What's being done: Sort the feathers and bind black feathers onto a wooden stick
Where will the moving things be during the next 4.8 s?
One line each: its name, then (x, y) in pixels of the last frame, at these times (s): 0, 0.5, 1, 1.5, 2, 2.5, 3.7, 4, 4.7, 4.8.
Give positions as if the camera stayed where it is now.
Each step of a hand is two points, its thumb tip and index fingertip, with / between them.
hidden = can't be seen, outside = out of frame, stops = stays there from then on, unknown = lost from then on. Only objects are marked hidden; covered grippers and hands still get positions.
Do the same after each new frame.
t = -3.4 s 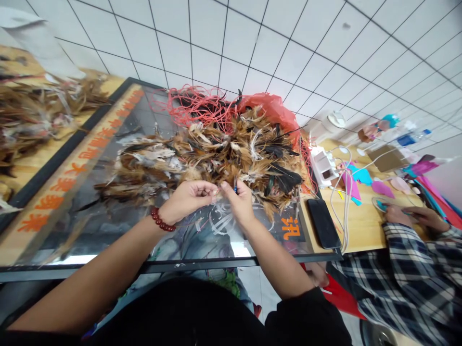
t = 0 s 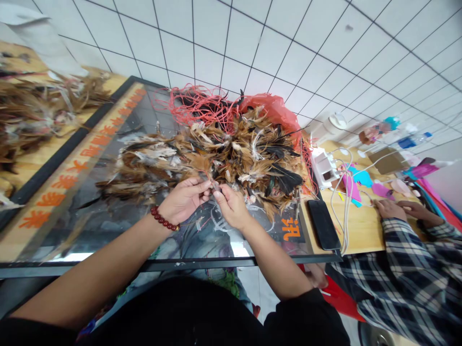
small blue thread snips: (219, 190) (221, 190) (219, 191) (218, 191) (220, 190) (218, 191) (219, 192) (220, 191) (222, 201) (223, 201)
small brown feather bundle: (204, 170) (211, 169) (208, 167) (209, 167) (204, 166) (209, 167) (207, 178) (209, 180) hidden hidden
left hand: (213, 185)/(212, 183) (213, 185)/(211, 183) (211, 182)/(209, 181) (212, 184)/(210, 183) (210, 180)/(205, 180) (212, 184)/(209, 183) (216, 188)/(213, 184) (218, 188)/(214, 185) (223, 122)/(219, 115) (205, 113)/(203, 109)
right hand: (214, 193)/(211, 193) (218, 191)/(217, 194) (211, 194)/(209, 188) (212, 194)/(212, 197) (215, 191)/(218, 196) (213, 193)/(216, 195) (213, 194)/(218, 196) (217, 192)/(219, 196) (210, 203)/(217, 204) (210, 202)/(217, 203)

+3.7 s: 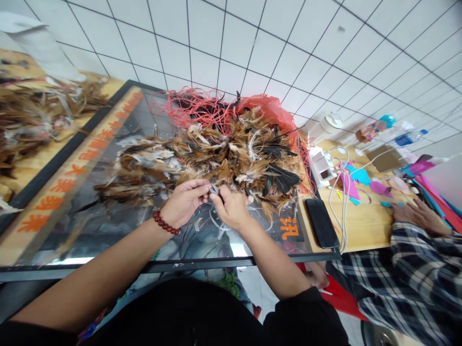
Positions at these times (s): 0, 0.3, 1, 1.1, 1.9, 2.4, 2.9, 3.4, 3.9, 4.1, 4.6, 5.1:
small blue thread snips: (217, 192) (218, 191) (220, 202) (221, 201) (219, 199) (223, 195) (230, 193) (229, 192) (238, 192) (251, 189) (371, 323) (317, 256)
tan and white feather bundle: hidden hidden hidden hidden hidden (194, 162) (217, 183) (207, 177) (201, 170) (173, 153) (168, 152) (184, 159)
left hand: (213, 188)/(210, 184) (215, 189)/(212, 186) (218, 124)/(214, 117) (201, 115)/(200, 111) (156, 138)/(156, 137) (191, 155)/(186, 151) (224, 196)/(220, 195) (208, 178)/(211, 178) (204, 176)/(203, 184) (180, 160)/(182, 163) (174, 158)/(176, 158) (194, 168)/(191, 168)
right hand: (211, 195)/(216, 196) (214, 192)/(217, 197) (208, 204)/(215, 204) (208, 203)/(215, 204) (208, 200)/(215, 201) (211, 195)/(217, 193) (219, 190)/(220, 180) (218, 190)/(222, 178) (224, 186)/(226, 190) (238, 184)/(239, 189) (346, 322)/(354, 327) unknown

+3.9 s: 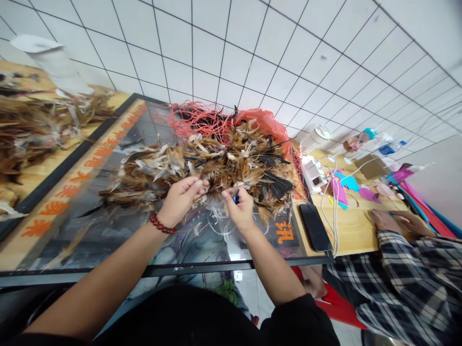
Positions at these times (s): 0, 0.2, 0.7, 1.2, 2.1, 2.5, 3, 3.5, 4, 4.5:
small blue thread snips: (236, 197) (248, 194) (361, 319) (310, 256) (252, 185) (247, 188) (227, 199) (232, 192) (230, 194) (226, 201)
tan and white feather bundle: (202, 177) (178, 161) (173, 160) (187, 167) (217, 197) (193, 178) hidden hidden hidden hidden
dark brown feather bundle: hidden hidden hidden hidden hidden hidden (212, 183) (209, 181) (205, 181) (192, 181)
left hand: (206, 182)/(204, 190) (183, 168)/(185, 170) (178, 165)/(180, 166) (197, 175)/(194, 175) (222, 199)/(221, 203) (190, 174)/(197, 174) (210, 189)/(214, 194) (202, 181)/(207, 182) (212, 182)/(209, 186) (201, 175)/(196, 174)
right hand: (224, 192)/(225, 196) (237, 190)/(238, 194) (339, 320)/(347, 325) unknown

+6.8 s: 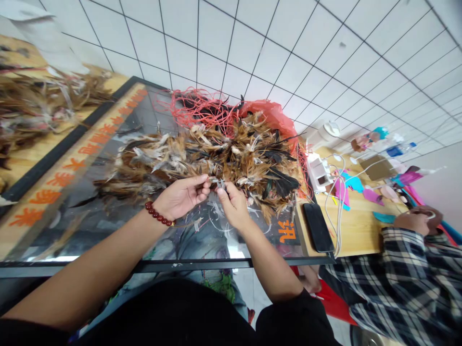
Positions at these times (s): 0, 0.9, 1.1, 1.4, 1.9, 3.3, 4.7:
small blue thread snips: (224, 187) (220, 188) (221, 189) (220, 189) (219, 189) (220, 188) (238, 184)
left hand: (209, 179)/(209, 179) (206, 180)/(208, 179) (210, 182)/(211, 182) (216, 184)/(212, 184) (217, 184)/(212, 185) (216, 183)/(211, 183) (212, 179)/(208, 178)
right hand: (218, 190)/(215, 192) (215, 191)/(212, 191) (215, 191)/(212, 192) (215, 191)/(215, 199) (216, 193)/(220, 203) (217, 190)/(215, 195) (232, 183)/(228, 189)

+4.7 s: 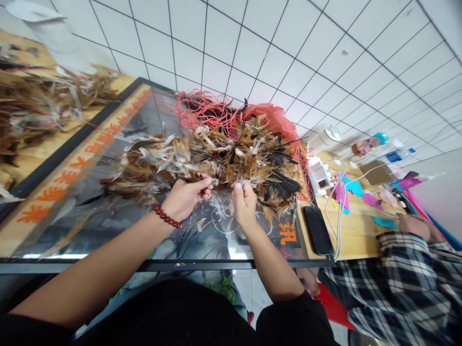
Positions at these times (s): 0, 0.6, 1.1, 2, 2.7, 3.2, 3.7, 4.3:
small blue thread snips: (241, 185) (236, 190) (236, 193) (232, 192) (235, 190) (235, 191) (245, 185) (237, 189)
dark brown feather bundle: (200, 180) (169, 149) hidden hidden hidden hidden hidden hidden
golden brown feather bundle: hidden hidden hidden hidden (196, 166) (208, 161) (225, 186) (218, 187)
left hand: (217, 180)/(212, 179) (173, 148)/(172, 144) (207, 179)/(206, 181) (200, 182)/(194, 185) (195, 169)/(198, 163) (217, 162)/(211, 162) (231, 191)/(229, 190) (227, 192)/(224, 191)
right hand: (236, 185)/(231, 190) (230, 189)/(227, 191) (230, 189)/(228, 191) (226, 190)/(224, 193) (227, 188)/(226, 187) (226, 188)/(226, 186) (236, 181)/(234, 184) (223, 187)/(225, 190)

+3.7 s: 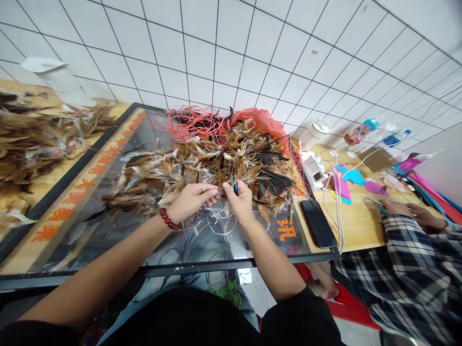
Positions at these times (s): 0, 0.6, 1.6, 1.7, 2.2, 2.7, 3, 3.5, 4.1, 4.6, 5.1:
small blue thread snips: (235, 186) (228, 191) (231, 191) (228, 192) (228, 192) (225, 196) (225, 196) (225, 197) (224, 194) (219, 198) (218, 196)
golden brown feather bundle: (216, 189) (210, 191) (210, 191) (209, 191) (208, 192) (207, 192) (209, 190) (209, 190) (200, 190) stops
left hand: (221, 193)/(220, 193) (218, 194)/(216, 194) (215, 194)/(212, 193) (215, 195)/(213, 193) (214, 194)/(211, 194) (213, 193)/(212, 196) (214, 194)/(212, 194) (214, 193)/(210, 194) (208, 189)/(206, 191) (207, 187)/(206, 188) (209, 190)/(208, 190)
right hand: (225, 183)/(225, 186) (214, 191)/(217, 194) (217, 189)/(220, 190) (215, 191)/(218, 192) (215, 191)/(219, 190) (213, 194)/(213, 196) (214, 194)/(214, 198) (213, 195)/(213, 197) (214, 195)/(218, 190) (211, 199)/(210, 198) (211, 198)/(210, 198)

